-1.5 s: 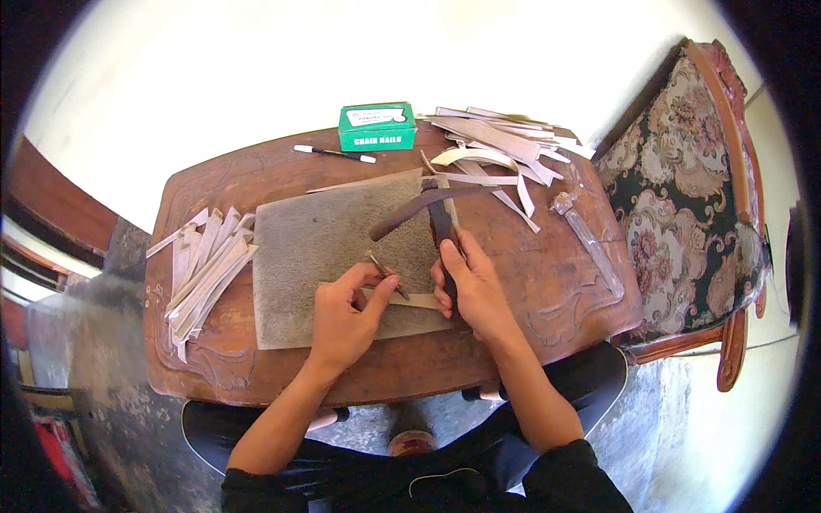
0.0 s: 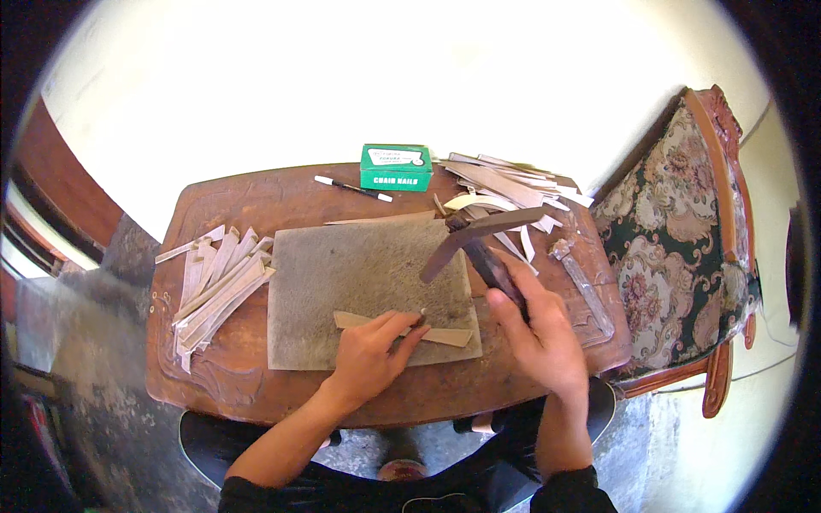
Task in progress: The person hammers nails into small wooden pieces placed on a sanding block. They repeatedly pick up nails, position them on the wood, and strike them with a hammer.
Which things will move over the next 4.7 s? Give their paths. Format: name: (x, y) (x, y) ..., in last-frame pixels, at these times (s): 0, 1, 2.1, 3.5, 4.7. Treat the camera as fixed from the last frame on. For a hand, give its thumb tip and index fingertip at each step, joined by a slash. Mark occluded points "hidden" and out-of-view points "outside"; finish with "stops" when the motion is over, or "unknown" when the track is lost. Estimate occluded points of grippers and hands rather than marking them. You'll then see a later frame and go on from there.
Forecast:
dark cobbler's hammer: (480, 253) (493, 283) (453, 253) (446, 252) (516, 285)
right hand: (489, 298)/(491, 259) (501, 330)/(500, 276) (455, 272)/(444, 268) (448, 278)/(442, 275) (519, 337)/(526, 276)

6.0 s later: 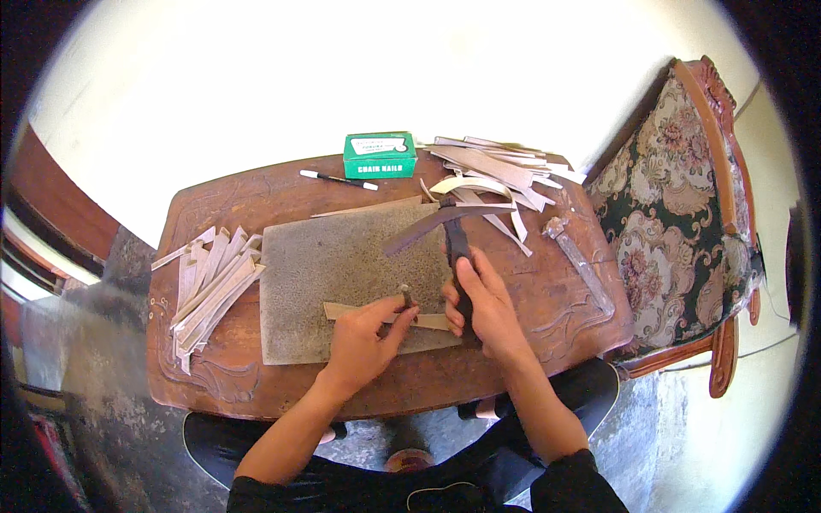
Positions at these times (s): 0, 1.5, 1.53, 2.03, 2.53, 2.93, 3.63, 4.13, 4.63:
dark cobbler's hammer: (455, 235) (441, 242) (441, 242) (453, 234) (482, 270) (487, 269) (475, 270) (472, 271) (455, 241)
small metal punch: (408, 299) (411, 303) (414, 303) (423, 305) (426, 310) (425, 309) (425, 310) (421, 310) (407, 297)
left hand: (413, 316)/(407, 305) (418, 321)/(408, 316) (420, 321)/(410, 316) (428, 319)/(418, 309) (432, 319)/(423, 310) (431, 319)/(422, 310) (430, 319)/(421, 310) (429, 319)/(420, 310) (411, 307)/(403, 306)
right hand: (459, 258)/(444, 253) (444, 263)/(432, 259) (444, 263)/(432, 259) (459, 263)/(450, 250) (503, 320)/(503, 263) (504, 316)/(505, 266) (501, 320)/(502, 265) (497, 314)/(498, 269) (456, 262)/(443, 257)

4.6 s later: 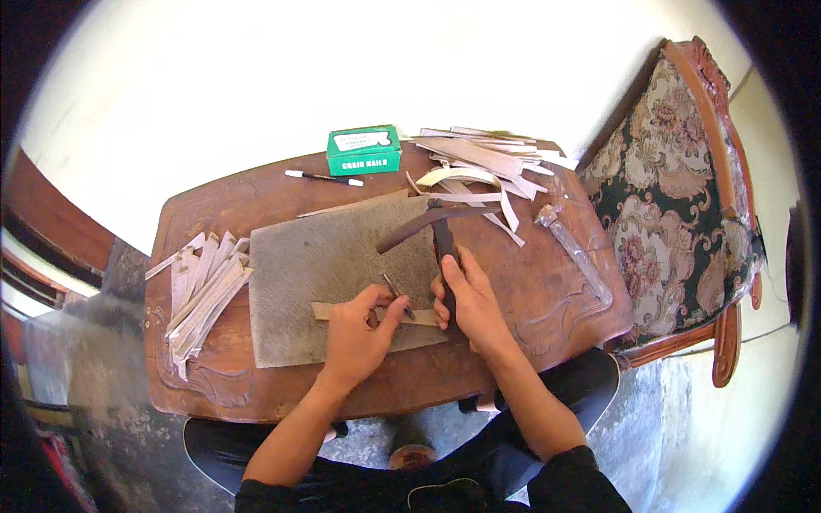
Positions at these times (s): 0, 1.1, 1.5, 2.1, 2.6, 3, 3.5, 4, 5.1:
dark cobbler's hammer: (443, 235) (435, 237) (436, 236) (485, 229) (466, 271) (493, 265) (490, 268) (457, 224) (449, 235)
small metal punch: (396, 294) (408, 297) (424, 301) (425, 304) (425, 306) (426, 302) (424, 304) (407, 293) (411, 297)
left hand: (401, 303)/(393, 303) (415, 308)/(407, 304) (425, 316)/(415, 307) (427, 318)/(421, 305) (427, 318)/(419, 305) (427, 318)/(418, 305) (427, 317)/(420, 304) (418, 306)/(407, 304) (420, 309)/(412, 306)
right hand: (445, 256)/(432, 252) (439, 258)/(427, 257) (439, 257)/(428, 255) (501, 281)/(500, 241) (501, 323)/(498, 259) (503, 317)/(503, 260) (505, 316)/(506, 262) (463, 251)/(449, 248) (451, 256)/(438, 251)

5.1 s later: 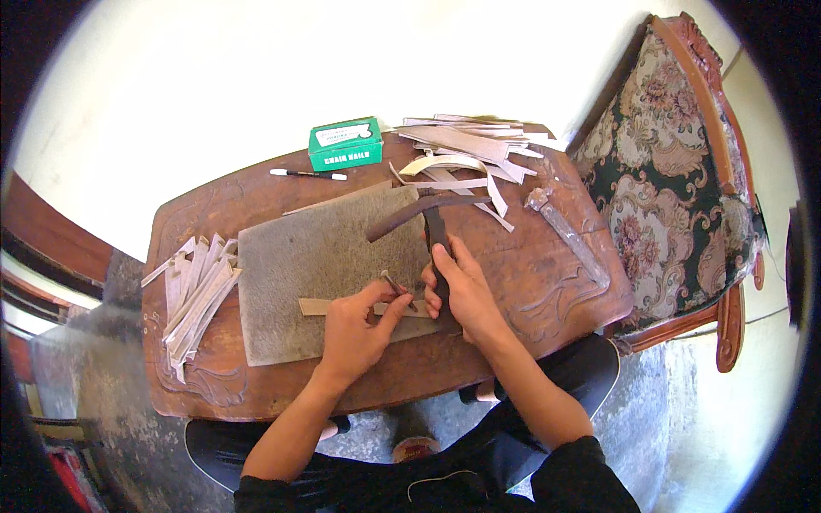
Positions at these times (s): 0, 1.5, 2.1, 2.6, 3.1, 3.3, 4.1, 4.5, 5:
dark cobbler's hammer: (434, 223) (483, 250) (486, 252) (477, 251) (473, 243) (450, 214) (464, 222) (472, 218) (473, 216)
small metal punch: (398, 289) (421, 293) (420, 294) (421, 293) (417, 295) (404, 288) (402, 287) (406, 289) (412, 288)
left hand: (407, 301)/(399, 297) (426, 305)/(417, 297) (425, 306)/(416, 298) (425, 307)/(417, 298) (424, 308)/(415, 299) (414, 299)/(405, 296) (411, 295)/(403, 294) (412, 299)/(407, 293) (420, 300)/(409, 296)
right hand: (436, 245)/(424, 240) (502, 300)/(501, 243) (496, 308)/(495, 245) (492, 306)/(492, 249) (487, 287)/(481, 249) (453, 245)/(440, 241) (463, 238)/(449, 246) (472, 234)/(457, 241) (473, 231)/(456, 228)

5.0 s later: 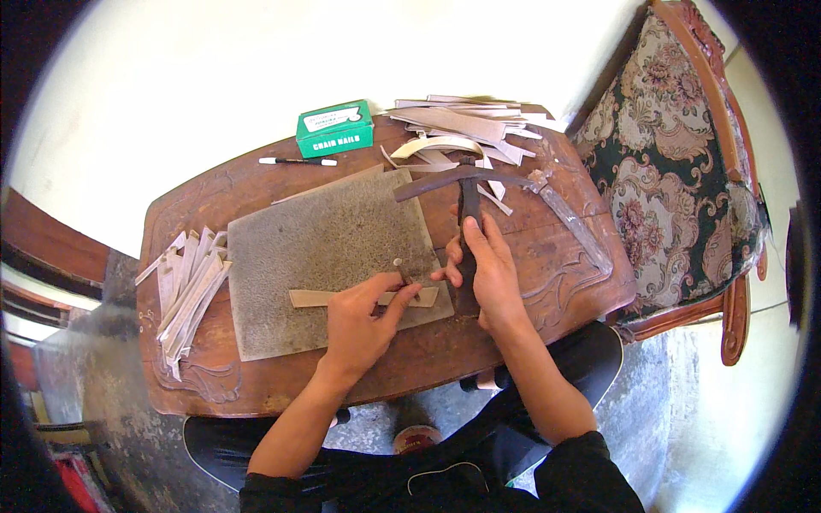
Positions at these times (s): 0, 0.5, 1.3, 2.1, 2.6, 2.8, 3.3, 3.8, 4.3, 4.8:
dark cobbler's hammer: (468, 200) (480, 194) (480, 232) (478, 229) (452, 188) (438, 207) (451, 205) (448, 205) (449, 207) (492, 195)
small metal punch: (405, 276) (417, 280) (418, 280) (420, 280) (406, 274) (395, 270) (403, 274) (405, 276) (427, 280) (431, 283)
left hand: (414, 289)/(403, 284) (421, 294)/(412, 287) (425, 295)/(415, 285) (423, 296)/(414, 287) (417, 290)/(406, 287) (406, 283)/(396, 284) (411, 285)/(402, 284) (418, 289)/(406, 289) (433, 295)/(421, 289) (434, 298)/(428, 287)
right hand: (469, 215)/(451, 213) (483, 234)/(474, 213) (498, 295)/(495, 226) (496, 290)/(492, 233) (457, 225)/(444, 222) (444, 231)/(430, 234) (453, 227)/(442, 238) (449, 228)/(439, 236) (452, 230)/(441, 231) (498, 237)/(494, 212)

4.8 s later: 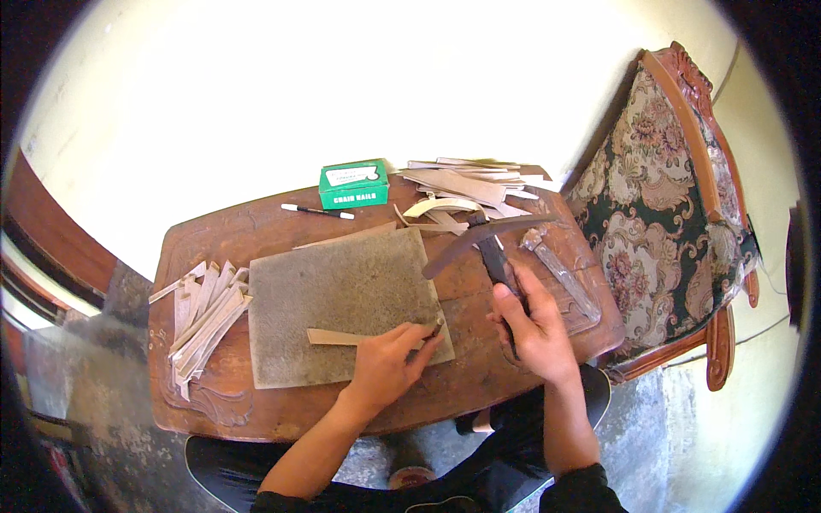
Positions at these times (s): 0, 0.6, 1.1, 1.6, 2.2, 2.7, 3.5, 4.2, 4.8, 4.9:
dark cobbler's hammer: (491, 254) (479, 293) (484, 289) (504, 288) (503, 294) (496, 272) (412, 256) (366, 279) stops
small metal punch: (435, 330) (435, 332) (435, 330) (436, 328) (434, 330) (431, 326) (393, 334) (352, 356) stops
flat tan strip with flared ends: (373, 341) (373, 341) (373, 341) (373, 341) (373, 341) (373, 341) (376, 340) (375, 338) (358, 333) (357, 332)
left hand: (437, 342)/(432, 333) (438, 342)/(431, 334) (437, 343)/(430, 335) (437, 341)/(428, 335) (437, 342)/(428, 334) (436, 341)/(424, 334) (380, 352)/(388, 337) (338, 367)/(348, 352) (321, 348)/(323, 326) (321, 347)/(322, 324)
right hand: (495, 290)/(492, 269) (503, 338)/(502, 287) (504, 336)/(502, 286) (510, 334)/(512, 289) (508, 339)/(511, 295) (503, 312)/(500, 284) (415, 294)/(423, 274) (398, 303)/(394, 277) (407, 344)/(405, 330) (406, 340)/(403, 326)

